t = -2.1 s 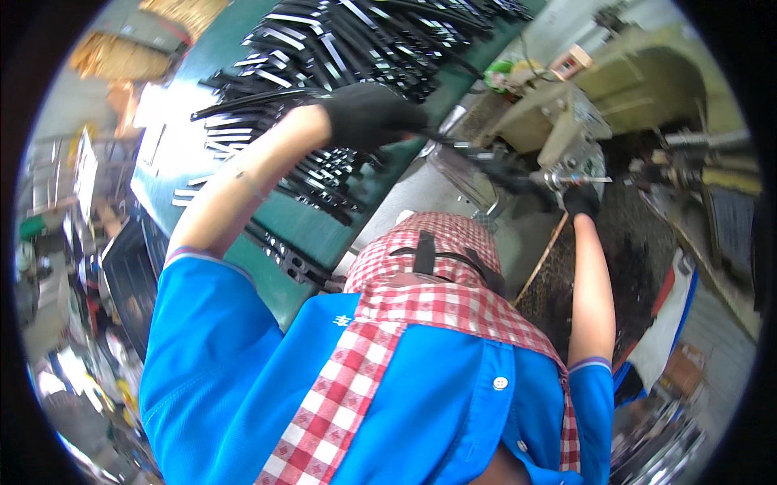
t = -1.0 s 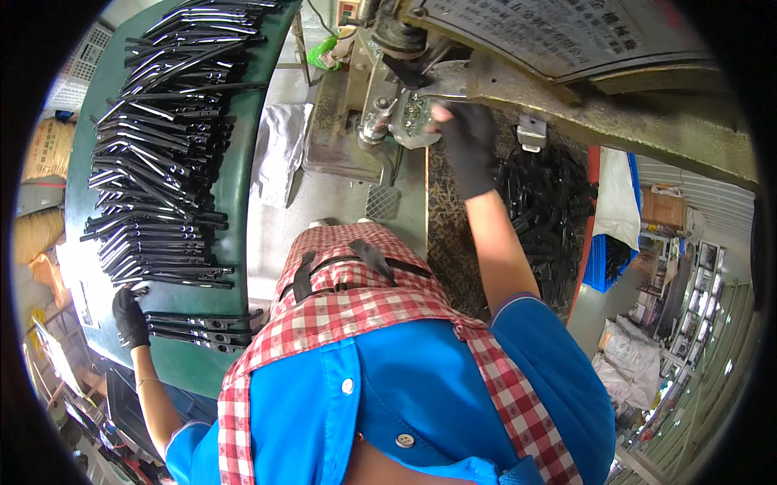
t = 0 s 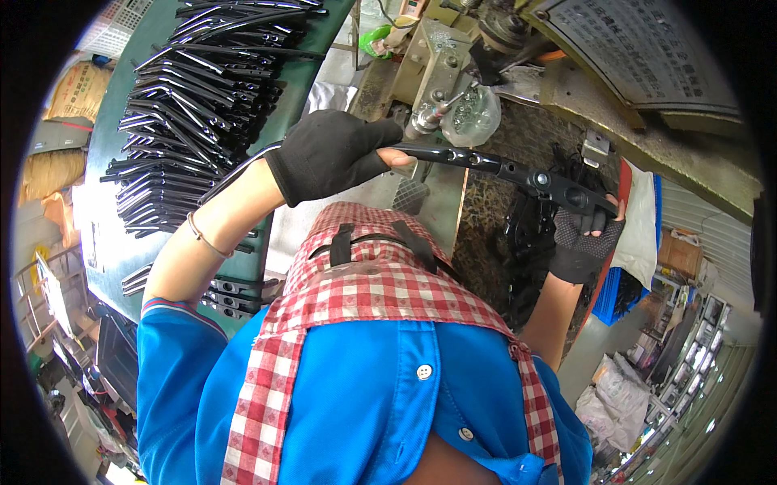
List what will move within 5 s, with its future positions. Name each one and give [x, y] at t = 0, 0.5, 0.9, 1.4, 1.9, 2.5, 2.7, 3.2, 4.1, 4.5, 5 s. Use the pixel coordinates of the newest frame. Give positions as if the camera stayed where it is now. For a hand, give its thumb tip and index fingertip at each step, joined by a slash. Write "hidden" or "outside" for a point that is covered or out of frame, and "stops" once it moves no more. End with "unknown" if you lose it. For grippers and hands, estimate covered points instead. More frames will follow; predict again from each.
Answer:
black bent wiper arm: [346, 145] [309, 135] [320, 118] [342, 68] [359, 66] [346, 61] [350, 61] [230, 138] [205, 270] stops
black wiper mounting head: [556, 188] [488, 174] [483, 156] [501, 113] [484, 124] [486, 125] [485, 124] [376, 129] [231, 277] stops
black bent wiper arm: hidden hidden hidden hidden hidden hidden hidden hidden hidden [171, 163] [225, 138]
left hand: [404, 166]/[388, 148] [356, 153]/[335, 138] [373, 139]/[352, 120] [399, 92]/[387, 74] [408, 92]/[394, 76] [385, 88]/[380, 69] [381, 88]/[380, 66] [263, 141]/[277, 127] [179, 238]/[177, 224] [153, 187]/[156, 163] [206, 148]/[220, 127]
right hand: [620, 203]/[614, 201] [492, 195]/[506, 171] [471, 177]/[495, 163] [492, 132]/[505, 109] [475, 139]/[495, 132] [446, 165]/[451, 157] [462, 139]/[468, 127] [463, 121]/[474, 117] [480, 88]/[480, 83] [493, 113]/[495, 107] [581, 197]/[585, 187]

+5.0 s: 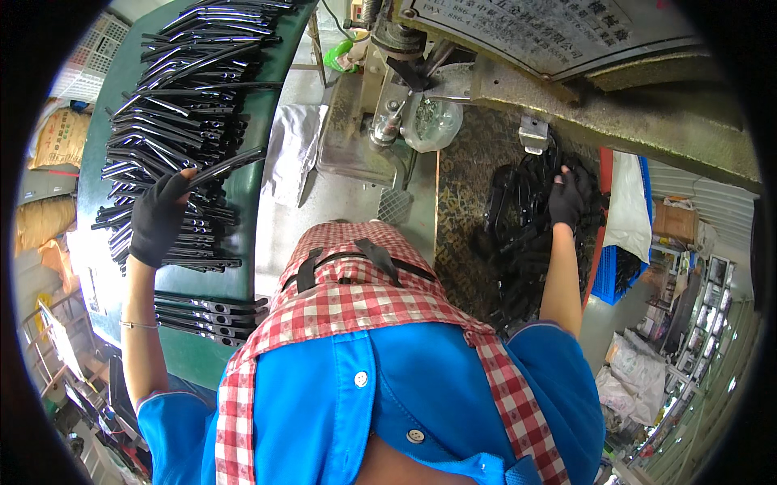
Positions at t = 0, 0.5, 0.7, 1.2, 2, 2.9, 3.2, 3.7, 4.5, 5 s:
black bent wiper arm: [197, 179] [288, 179] [270, 191] [268, 199] [269, 107] [281, 100] [276, 99] [179, 199] [184, 264] [190, 296]
black wiper mounting head: [566, 177] [521, 173] [510, 170] [461, 168] [447, 113] [439, 124] [433, 124] [344, 160] [253, 256] [222, 298]
left hand: [181, 192]/[190, 171] [331, 177]/[318, 155] [326, 189]/[311, 169] [320, 195]/[301, 186] [321, 110]/[307, 103] [339, 108]/[346, 94] [343, 112]/[344, 91] [249, 180]/[255, 163] [186, 270]/[183, 253] [150, 246]/[152, 225]
right hand: [560, 181]/[563, 171] [610, 175]/[596, 184] [592, 167]/[579, 177] [542, 149]/[531, 168] [468, 109]/[474, 106] [437, 134]/[440, 134] [426, 126]/[435, 123] [426, 118]/[432, 114] [427, 101]/[428, 87] [525, 170]/[534, 163]

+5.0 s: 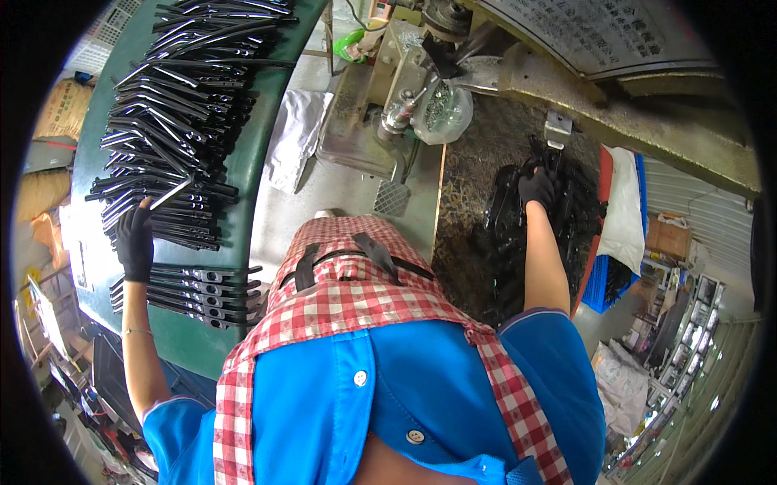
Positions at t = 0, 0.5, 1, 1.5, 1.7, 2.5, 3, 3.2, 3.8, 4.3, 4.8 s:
black bent wiper arm: [165, 196] [253, 149] [325, 147] [316, 163] [318, 169] [305, 117] [297, 97] [311, 76] [303, 64] [309, 70] [306, 70]
black wiper mounting head: [532, 173] [561, 190] [518, 167] [484, 160] [478, 158] [458, 155] [463, 122] [467, 104] [468, 103] [457, 104] [447, 111]
left hand: [145, 220]/[148, 198] [257, 162]/[249, 143] [340, 156]/[320, 149] [332, 167]/[312, 174] [332, 171]/[311, 182] [250, 123]/[237, 131] [247, 105]/[239, 117] [254, 86]/[245, 102] [263, 60]/[252, 64] [278, 62]/[268, 63] [322, 81]/[331, 70]
right hand: [528, 172]/[537, 166] [605, 188]/[595, 187] [611, 171]/[593, 188] [581, 144]/[559, 164] [565, 131]/[552, 153] [445, 172]/[460, 149] [444, 139]/[464, 114] [447, 121]/[465, 99] [463, 124]/[476, 109] [463, 132]/[473, 125] [447, 151]/[453, 138]

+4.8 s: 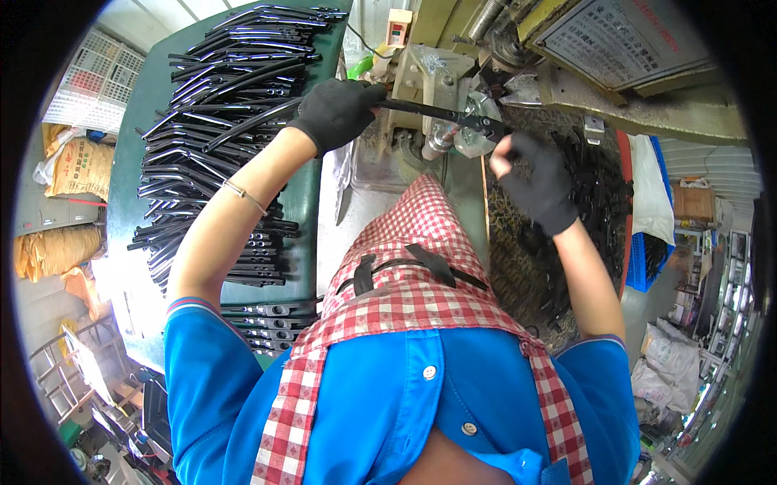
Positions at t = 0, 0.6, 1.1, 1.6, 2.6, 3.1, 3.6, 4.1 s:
black bent wiper arm: [358, 102] [365, 97] [204, 293] [225, 320] [293, 286] stops
black wiper mounting head: [488, 126] [490, 114] [293, 267] [279, 301] stops
black bent wiper arm: hidden hidden hidden hidden [197, 216] [296, 178] [368, 172] [361, 168]
black wiper mounting head: hidden hidden hidden hidden [538, 205] [552, 177] [526, 159] [496, 152]
left hand: [370, 111]/[375, 100] [410, 116]/[422, 94] [231, 278]/[235, 269] [240, 294]/[230, 288] [189, 236]/[188, 215] [316, 183]/[308, 163] [412, 177]/[391, 166] [404, 173]/[380, 166]
right hand: [497, 162]/[501, 149] [465, 137]/[468, 136] [472, 127]/[475, 124] [491, 95]/[489, 90] [529, 202]/[543, 195] [546, 180]/[556, 173] [534, 155]/[535, 148] [505, 143]/[507, 149]

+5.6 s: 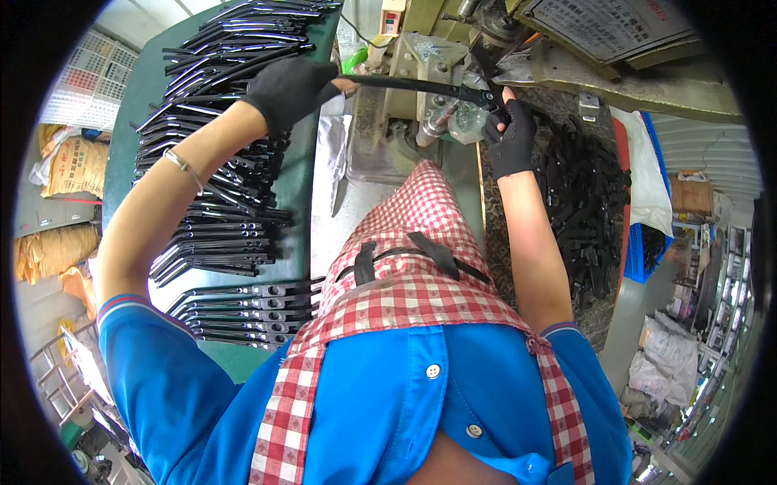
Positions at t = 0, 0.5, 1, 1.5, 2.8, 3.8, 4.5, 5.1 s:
black bent wiper arm: [340, 80] [345, 82] [342, 89] [290, 153] [240, 288] hidden [245, 282] [245, 282]
black wiper mounting head: [493, 102] [484, 109] [483, 109] [444, 132] [277, 288] stops
black bent wiper arm: hidden hidden hidden hidden hidden [220, 261] [293, 205] [344, 184]
black wiper mounting head: hidden hidden hidden hidden hidden [560, 147] [457, 176] [471, 178]
left hand: [348, 85]/[325, 84] [360, 95]/[356, 80] [372, 98]/[370, 86] [351, 152]/[363, 138] [218, 285]/[217, 268] [251, 249]/[246, 234] [337, 200]/[340, 177] [399, 190]/[382, 183]
right hand: [506, 92]/[498, 87] [494, 106]/[490, 112] [473, 128]/[472, 125] [466, 116]/[470, 111] [470, 110]/[469, 98] [561, 138]/[552, 136] [457, 194]/[453, 164] [467, 198]/[475, 171]

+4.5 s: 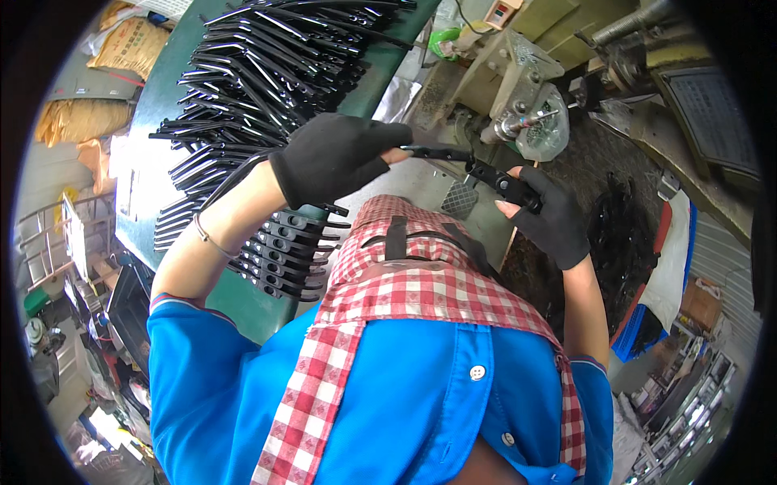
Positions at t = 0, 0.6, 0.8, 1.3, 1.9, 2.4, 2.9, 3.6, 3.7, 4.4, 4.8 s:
black bent wiper arm: [346, 148] [405, 148] [417, 145] [480, 61] [478, 62] [448, 49] [458, 54] [196, 256] [202, 274] [234, 270] hidden
black wiper mounting head: [510, 187] [522, 195] [524, 187] [574, 138] [562, 142] [566, 147] [559, 132] [260, 282] [258, 298] [274, 296] hidden
left hand: [391, 161]/[401, 139] [455, 177]/[440, 163] [469, 169]/[450, 157] [526, 103]/[516, 87] [522, 115]/[513, 91] [475, 78]/[479, 66] [502, 92]/[530, 74] [219, 256]/[224, 253] [219, 279]/[224, 278] [262, 208]/[259, 189] [528, 190]/[532, 173]
right hand: [506, 205]/[514, 174] [514, 212]/[531, 190] [520, 199]/[541, 183] [561, 145]/[577, 134] [540, 151]/[561, 155] [521, 177]/[523, 175] [542, 147]/[555, 147] [561, 110]/[573, 106] [556, 104]/[565, 100] [565, 109]/[569, 108] [573, 129]/[580, 128]

